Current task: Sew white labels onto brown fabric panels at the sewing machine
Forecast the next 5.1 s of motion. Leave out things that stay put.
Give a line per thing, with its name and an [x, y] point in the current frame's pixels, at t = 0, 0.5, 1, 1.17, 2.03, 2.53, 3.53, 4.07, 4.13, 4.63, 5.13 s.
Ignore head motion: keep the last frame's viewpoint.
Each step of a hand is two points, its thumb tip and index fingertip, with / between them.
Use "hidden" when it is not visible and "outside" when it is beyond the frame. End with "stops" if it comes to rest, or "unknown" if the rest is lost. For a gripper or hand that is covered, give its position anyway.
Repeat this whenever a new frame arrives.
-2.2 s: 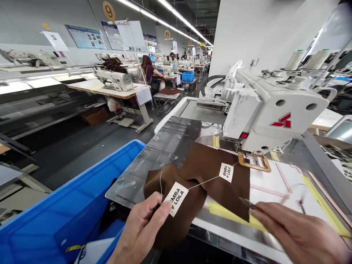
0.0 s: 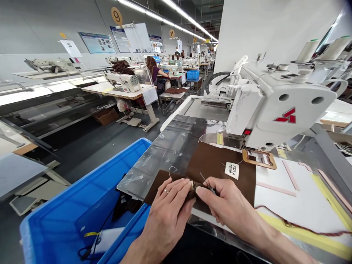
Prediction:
brown fabric panel with white label: [171, 192] [180, 195] [183, 196] [184, 197] [208, 189] [211, 193] [204, 196] stops
metal thread snips on a red cord: [210, 186] [215, 191] [219, 185] [219, 188] [234, 191] [234, 191] [240, 202] [258, 229] [260, 232] [243, 227] [242, 226]
left hand: [191, 201]/[195, 185] [180, 175]/[178, 197] [187, 177]/[181, 197] [187, 177]/[183, 196] [205, 208]/[207, 189] [210, 207]/[214, 191] [215, 219]/[231, 240] [224, 205]/[220, 205] [224, 206]/[219, 201] [218, 207]/[219, 212] [223, 207]/[219, 206]
right hand: [201, 187]/[210, 202] [205, 190]/[210, 200] [207, 180]/[215, 201] [205, 185]/[210, 199] [223, 194]/[220, 202] [223, 192]/[219, 201] [227, 203]/[222, 209] [258, 234]/[251, 220] [259, 243]/[254, 227] [240, 235]/[237, 232] [239, 231]/[239, 236]

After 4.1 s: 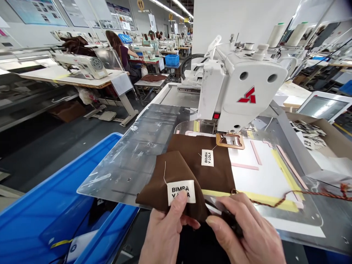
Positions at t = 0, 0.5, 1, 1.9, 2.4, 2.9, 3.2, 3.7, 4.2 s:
brown fabric panel with white label: [173, 187] [175, 187] [176, 187] [175, 188] [181, 189] [184, 189] [184, 189] [183, 190] [186, 184]
metal thread snips on a red cord: [221, 210] [210, 208] [209, 207] [219, 202] [217, 195] [213, 199] [213, 199] [213, 198] [217, 196]
left hand: [190, 193]/[189, 189] [187, 195]/[190, 198] [191, 194]/[191, 193] [188, 190]/[193, 193] [187, 224]/[188, 220] [188, 210]/[198, 207] [187, 208]/[194, 212] [186, 206]/[193, 211] [187, 214]/[204, 231]
right hand: [218, 221]/[217, 207] [207, 215]/[205, 213] [206, 213]/[207, 216] [206, 198]/[208, 198] [202, 196]/[209, 216] [200, 199]/[206, 220] [200, 200]/[207, 221] [199, 199]/[206, 219] [203, 198]/[205, 218]

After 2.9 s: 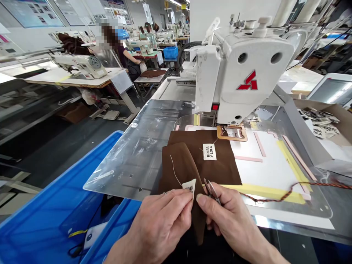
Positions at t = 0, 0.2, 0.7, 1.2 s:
left hand: [188, 204]/[196, 201] [186, 202]/[193, 206] [185, 200]/[192, 205] [184, 208]/[203, 224]

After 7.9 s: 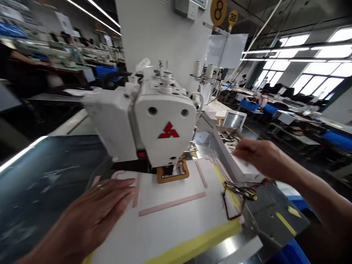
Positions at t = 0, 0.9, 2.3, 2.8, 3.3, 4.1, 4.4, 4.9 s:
brown fabric panel with white label: [125, 166] [127, 169] hidden hidden [92, 155] stops
right hand: [231, 153]/[237, 160] [167, 251]/[165, 215] [178, 213]/[171, 201] [181, 206]/[178, 189] [171, 223]/[172, 184] [174, 231]/[173, 192] [176, 220]/[175, 188] [177, 234]/[174, 193]

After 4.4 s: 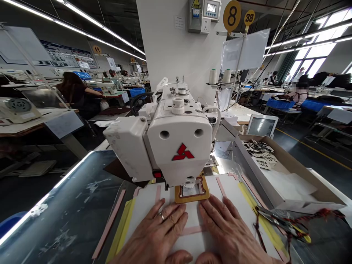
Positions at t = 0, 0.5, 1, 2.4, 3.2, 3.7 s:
left hand: [191, 256]/[189, 216] [189, 259]/[189, 222] [189, 254]/[189, 214] [184, 241]/[189, 197] [185, 239]/[190, 199] [183, 237]/[189, 198]
right hand: [199, 248]/[196, 208] outside/[195, 214] outside/[197, 209] [193, 256]/[189, 201] [185, 259]/[181, 196] [203, 242]/[197, 201]

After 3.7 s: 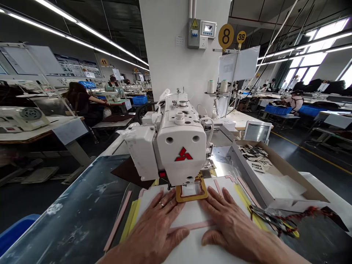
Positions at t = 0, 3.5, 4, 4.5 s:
right hand: [203, 236]/[197, 200] [207, 147]/[201, 164] [210, 146]/[197, 139] [213, 159]/[209, 174]

